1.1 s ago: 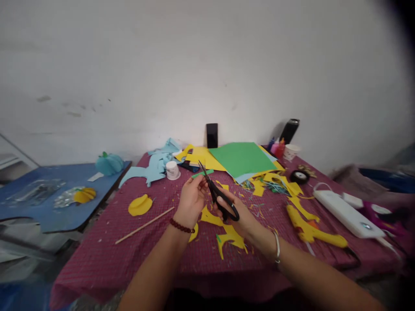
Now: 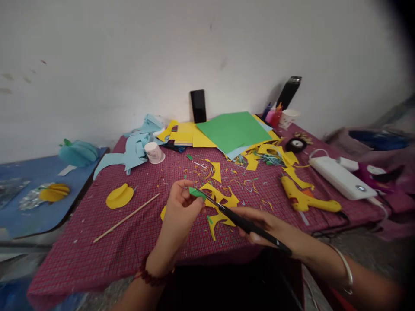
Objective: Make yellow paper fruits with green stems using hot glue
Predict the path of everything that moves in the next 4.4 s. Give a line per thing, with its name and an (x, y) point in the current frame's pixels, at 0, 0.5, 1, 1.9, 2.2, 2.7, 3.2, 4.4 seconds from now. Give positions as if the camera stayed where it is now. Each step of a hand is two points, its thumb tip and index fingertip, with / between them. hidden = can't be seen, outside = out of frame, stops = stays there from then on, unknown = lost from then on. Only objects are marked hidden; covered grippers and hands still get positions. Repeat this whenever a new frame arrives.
black-handled scissors: (237, 219) (266, 251) (260, 244) (260, 255) (262, 255) (260, 256) (260, 258) (264, 263)
small green paper leaf: (196, 193) (215, 211) (218, 208) (220, 216) (223, 215) (224, 215) (224, 216) (225, 224)
left hand: (206, 197)/(191, 186) (230, 216)/(210, 200) (223, 214)/(212, 208) (226, 216)/(219, 222) (227, 216)/(222, 220) (229, 216)/(223, 221) (233, 221)/(227, 225) (233, 229)/(226, 233)
right hand: (246, 238)/(225, 212) (277, 283)/(246, 235) (275, 273)/(245, 231) (285, 292)/(245, 242) (282, 289)/(246, 244) (279, 286)/(244, 242) (278, 292)/(245, 244) (281, 297)/(248, 253)

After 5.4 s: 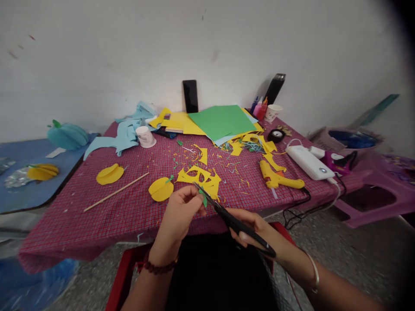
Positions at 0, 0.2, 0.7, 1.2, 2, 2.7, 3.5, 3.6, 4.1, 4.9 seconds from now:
black-handled scissors: (230, 219) (230, 219) (230, 219) (229, 218) (224, 221) (225, 220) (242, 204) (242, 183) (239, 177) (239, 177)
small green paper leaf: (203, 198) (203, 198) (203, 200) (201, 199) (202, 196) (202, 197) (202, 190) (201, 190) (199, 198) (199, 200)
left hand: (205, 196)/(199, 202) (204, 196)/(199, 203) (202, 197)/(198, 205) (202, 194)/(198, 202) (203, 193)/(200, 202) (203, 194)/(201, 200) (203, 187)/(201, 194) (202, 188)/(199, 194) (199, 196)/(193, 208) (197, 199)/(196, 209)
right hand: (237, 239)/(220, 213) (238, 240)/(220, 213) (236, 240)/(221, 215) (238, 237)/(220, 213) (232, 240)/(214, 215) (234, 238)/(215, 214) (234, 210)/(227, 189) (243, 192)/(237, 174) (210, 207)/(206, 211) (200, 206)/(205, 213)

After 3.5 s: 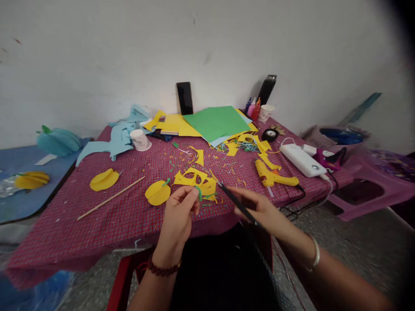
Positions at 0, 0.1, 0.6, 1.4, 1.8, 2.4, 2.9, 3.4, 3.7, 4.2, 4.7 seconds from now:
black-handled scissors: (239, 205) (238, 183) (234, 176) stops
small green paper leaf: (198, 193) (197, 192) (196, 201) (196, 203) (197, 203) (198, 202) (206, 208) (207, 200) (181, 166) (161, 166) (159, 167)
left hand: (200, 189)/(197, 197) (198, 190)/(195, 196) (195, 198)/(190, 211) (194, 202)/(193, 212) (197, 202)/(198, 204) (203, 204)/(200, 209) (210, 214)/(206, 219) (205, 214)/(202, 224) (183, 213)/(179, 226) (149, 173)/(149, 178) (152, 175)/(156, 180)
right hand: (232, 211)/(224, 189) (239, 192)/(233, 174) (207, 209)/(204, 213) (197, 208)/(202, 216) (200, 210)/(203, 215) (202, 205)/(205, 216) (207, 205)/(212, 207) (207, 196)/(212, 198) (184, 162)/(187, 165) (165, 164)/(164, 166) (163, 163)/(162, 166)

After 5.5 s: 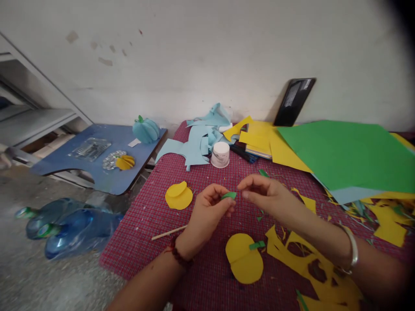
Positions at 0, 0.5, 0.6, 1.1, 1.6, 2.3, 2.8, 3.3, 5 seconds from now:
black-handled scissors: (355, 257) (355, 257) (355, 257) (355, 257) (355, 257) (355, 257) (355, 257) (355, 257) outside
small green paper leaf: (230, 196) (228, 196) (232, 197) (231, 198) (231, 199) (237, 202) (233, 201) (233, 200) (301, 241)
left hand: (234, 198)/(229, 197) (230, 197)/(230, 197) (231, 199)/(231, 196) (230, 199)/(227, 197) (235, 204)/(231, 200) (234, 200)/(232, 203) (237, 206)/(233, 201) (230, 198)/(228, 203) (321, 256)/(294, 239)
right hand: (241, 192)/(239, 191) (250, 194)/(246, 195) (242, 194)/(240, 197) (236, 196)/(237, 200) (232, 202)/(235, 202) (236, 209)/(235, 204) (236, 203)/(237, 202) (239, 203)/(239, 209) outside

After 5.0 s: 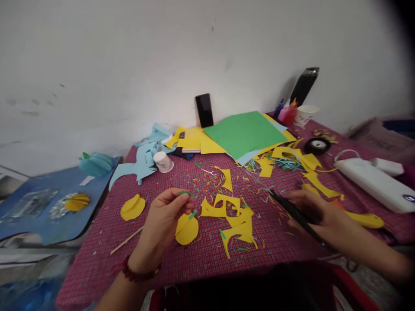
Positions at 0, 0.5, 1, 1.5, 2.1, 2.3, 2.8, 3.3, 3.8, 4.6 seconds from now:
black-handled scissors: (289, 207) (268, 189) (268, 192) (284, 213) (280, 231) (279, 230) (273, 229) stops
small green paper leaf: (185, 193) (239, 201) (253, 210) (236, 202) (233, 197) (232, 197) (229, 198) (230, 198) (232, 198) (234, 197)
left hand: (191, 195)/(187, 194) (244, 204)/(237, 205) (263, 215)/(260, 215) (242, 203)/(235, 203) (242, 198)/(236, 201) (241, 200)/(236, 205) (235, 201)/(230, 206) (234, 201)/(231, 207) (235, 200)/(232, 206) (238, 199)/(233, 204)
right hand: (285, 218)/(280, 200) (260, 218)/(254, 185) (260, 220)/(258, 193) (298, 242)/(267, 204) (300, 262)/(265, 225) (301, 261)/(264, 224) (295, 262)/(261, 224) (288, 256)/(258, 223) (284, 254)/(258, 224) (282, 251)/(256, 223)

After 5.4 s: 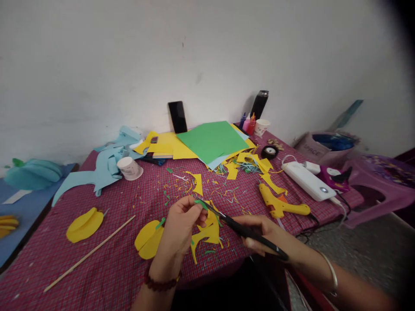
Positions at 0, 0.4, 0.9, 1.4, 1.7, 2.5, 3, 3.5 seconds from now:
black-handled scissors: (238, 227) (241, 228) (243, 229) (243, 229) (256, 217) (231, 201) stops
small green paper leaf: (201, 204) (203, 207) (204, 208) (204, 210) (206, 213) (156, 217) (151, 213) (144, 204)
left hand: (206, 205)/(200, 209) (207, 209)/(200, 213) (207, 210)/(202, 214) (208, 212)/(201, 216) (208, 215)/(202, 220) (156, 220)/(161, 219) (142, 210)/(152, 209) (144, 198)/(142, 208)
right hand: (244, 247)/(226, 226) (248, 249)/(229, 225) (252, 250)/(232, 229) (253, 251)/(234, 231) (249, 225)/(238, 205) (155, 218)/(161, 229) (160, 214)/(162, 219) (162, 215)/(161, 221)

